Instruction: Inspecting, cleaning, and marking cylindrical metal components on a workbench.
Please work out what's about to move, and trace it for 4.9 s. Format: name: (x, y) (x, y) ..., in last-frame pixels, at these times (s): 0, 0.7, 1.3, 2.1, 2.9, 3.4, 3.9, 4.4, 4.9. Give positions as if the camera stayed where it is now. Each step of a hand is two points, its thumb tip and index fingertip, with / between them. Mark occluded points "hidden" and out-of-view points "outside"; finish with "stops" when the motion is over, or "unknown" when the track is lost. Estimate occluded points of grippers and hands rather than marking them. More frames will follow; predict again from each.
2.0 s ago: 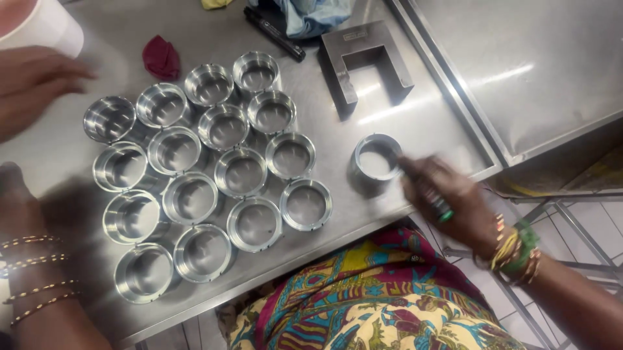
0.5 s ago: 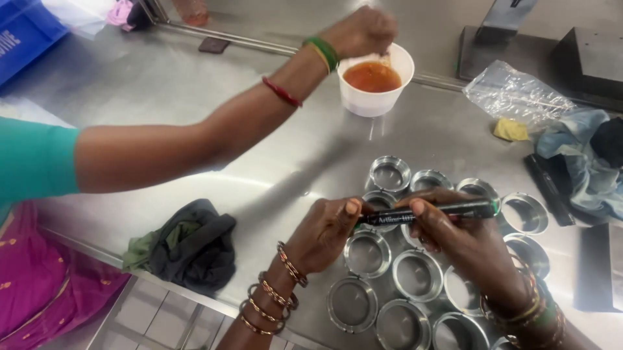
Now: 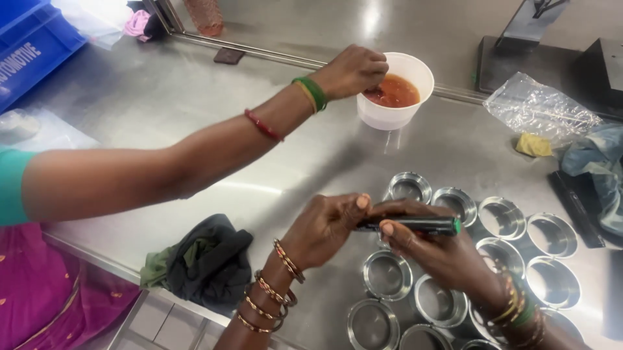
green-capped marker: (414, 225) (398, 204) (444, 181) (501, 152) stops
batch of steel rings: (458, 267) (458, 267) (458, 267) (458, 267) (458, 267) (458, 267) (452, 280) (392, 274) (288, 226)
left hand: (373, 202)/(370, 218) (386, 167)/(386, 177) (356, 163)/(351, 169) (329, 151)/(328, 156) (313, 149)/(306, 150) outside outside outside (351, 334)/(360, 273)
right hand: (385, 229)/(372, 208) (402, 211)/(406, 202) (410, 95)/(414, 76) (378, 97)/(356, 106) (427, 183)/(422, 166) (605, 283)/(613, 260) (541, 266)/(551, 245) (479, 239)/(486, 218) (328, 189)/(348, 163)

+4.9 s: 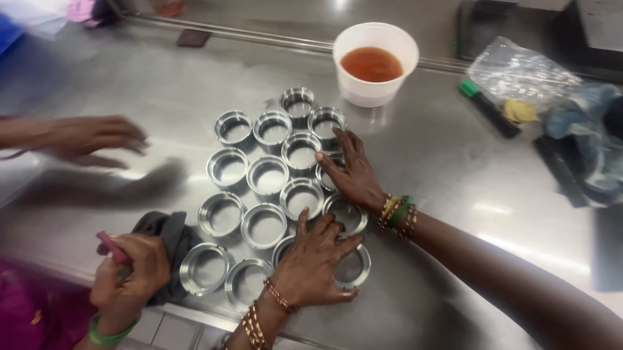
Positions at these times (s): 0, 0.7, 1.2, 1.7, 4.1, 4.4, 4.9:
light blue and black cloth bundle: (589, 131) (589, 131) (589, 131) hidden (614, 170) (592, 207) (549, 220)
batch of steel rings: (282, 199) (258, 188) (248, 194) (222, 177) hidden (233, 166) (233, 166)
left hand: (357, 294)/(360, 237) (351, 258)/(339, 201) (340, 244)/(330, 191) (314, 187)/(290, 145) unknown
right hand: (320, 157)/(337, 129) (284, 160)/(286, 119) (556, 235)/(556, 206) (510, 276)/(514, 249) outside (574, 258)/(583, 238) (560, 263)/(533, 245)

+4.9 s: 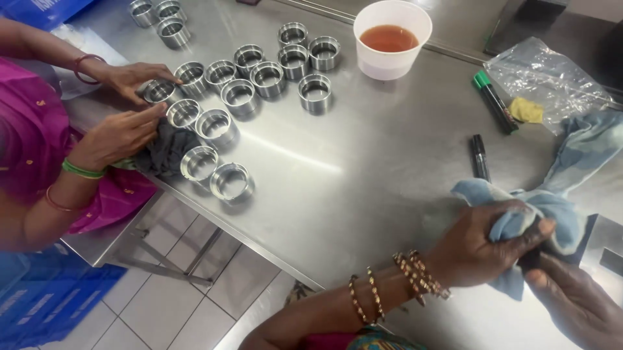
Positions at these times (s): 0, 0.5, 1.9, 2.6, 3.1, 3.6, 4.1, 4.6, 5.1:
black marker: (480, 159) (480, 159) (480, 159) (355, 166) (368, 163) (547, 161) stops
light blue and black cloth bundle: (531, 216) (514, 242) (501, 238) outside outside stops
left hand: (539, 231)/(530, 241) (522, 251)/(520, 263) (521, 265)/(504, 221) (374, 194)/(342, 152) (381, 194)/(380, 168) (589, 258)/(605, 209) (507, 198)/(512, 175) (547, 183)/(553, 162) outside
right hand: (536, 271)/(521, 253) (504, 253)/(498, 239) (494, 301)/(489, 260) outside outside outside outside outside outside

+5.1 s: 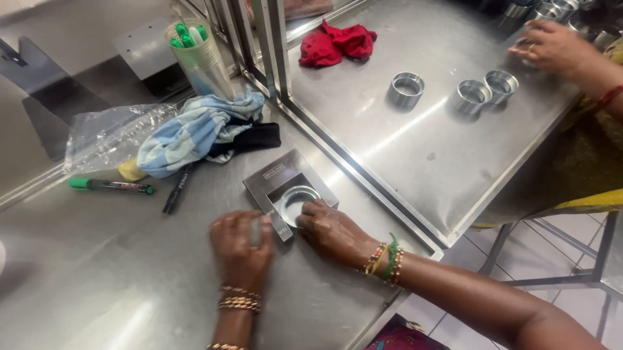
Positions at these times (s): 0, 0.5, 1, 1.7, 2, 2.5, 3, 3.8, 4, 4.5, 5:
steel ring: (299, 206) (303, 203) (303, 204) (299, 207) (324, 255) (140, 315) (127, 311) stops
steel ring: (406, 89) (406, 86) (383, 121) (390, 167) (368, 190) (301, 241) (296, 207) (295, 278) (238, 279) (150, 265) (159, 248)
steel ring: (470, 97) (470, 97) (470, 97) (470, 97) (470, 97) (470, 97) (470, 97) (373, 163) (309, 250) (273, 226) (294, 212)
left hand: (262, 221)/(252, 214) (319, 226)/(309, 217) (318, 228)/(308, 216) (315, 231)/(306, 219) (328, 273)/(325, 265) (177, 322)/(160, 316) (217, 291)/(182, 279) (315, 303)/(305, 299) (262, 298)/(247, 290) (178, 278)/(161, 267) (347, 230)/(319, 205)
right hand: (302, 231)/(304, 232) (396, 98)/(399, 88) (389, 129)/(388, 125) (442, 157)/(426, 156) (411, 185)/(398, 184) (310, 267)/(310, 265) (306, 230)/(292, 222) (387, 172)/(386, 170) (342, 255)/(335, 246) (294, 237)/(292, 231) (412, 149)/(418, 130)

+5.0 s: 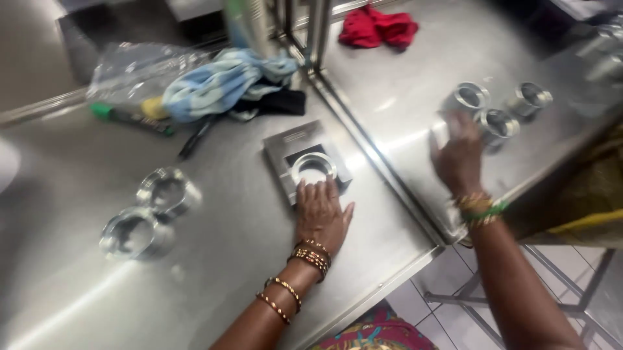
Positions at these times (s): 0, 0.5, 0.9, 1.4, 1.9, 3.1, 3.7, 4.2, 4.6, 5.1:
steel ring: (313, 171) (317, 179) (279, 245) (149, 283) (143, 279) hidden hidden (106, 280) stops
steel ring: (496, 126) (473, 125) (368, 169) (313, 182) (312, 177) (321, 170) (319, 169) (290, 226) (184, 231) (160, 227)
steel ring: (468, 99) (468, 99) (468, 99) (468, 99) (468, 99) (468, 99) (442, 109) (419, 134) (338, 209) (320, 185)
steel ring: hidden hidden hidden hidden hidden (541, 80) (496, 116) (460, 154) stops
steel ring: hidden hidden hidden hidden hidden (526, 61) (467, 93) (451, 121) stops
left hand: (356, 203)/(333, 175) (329, 192)/(326, 190) (304, 261)/(295, 252) (191, 279)/(175, 287) (183, 270)/(167, 273) (352, 190)/(336, 173) (349, 195)/(335, 179) (307, 250)/(299, 249) (201, 248)/(183, 237) (226, 238)/(197, 211)
right hand: (431, 136)/(441, 118) (455, 138)/(465, 134) (376, 195)/(371, 189) (318, 211)/(311, 202) (314, 204)/(313, 205) (475, 73)/(516, 60) (434, 111)/(458, 97) (416, 143)/(419, 149) (346, 233)/(339, 225) (322, 203)/(319, 203)

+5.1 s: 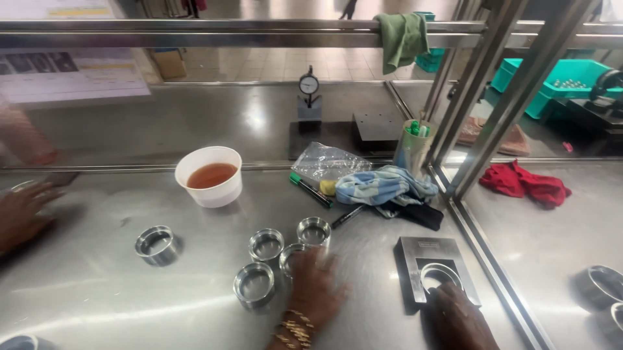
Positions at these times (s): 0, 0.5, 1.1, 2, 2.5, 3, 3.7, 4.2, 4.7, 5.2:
steel ring: (440, 280) (439, 286) (376, 328) (288, 305) stops
steel ring: (617, 319) (611, 319) (605, 320) (451, 276) (461, 268) (415, 319) (354, 279) (308, 284) (299, 285) (287, 290)
steel ring: (602, 285) (602, 285) (602, 285) (602, 285) (602, 285) (602, 285) (612, 287) (460, 312) (435, 261) (360, 276)
left hand: (348, 287)/(335, 255) (444, 323)/(430, 309) outside/(370, 334) (373, 306)/(354, 275) (478, 308)/(449, 295) outside (332, 309)/(304, 297) (310, 323)/(288, 307) (310, 321)/(287, 309) (311, 323)/(290, 300)
right hand: (433, 301)/(430, 300) (542, 290)/(538, 272) (595, 336)/(590, 327) (441, 301)/(435, 297) outside/(492, 333) (599, 317)/(619, 305) (592, 298)/(606, 287) (468, 348)/(463, 339) (429, 286)/(428, 282) (356, 300)/(357, 300)

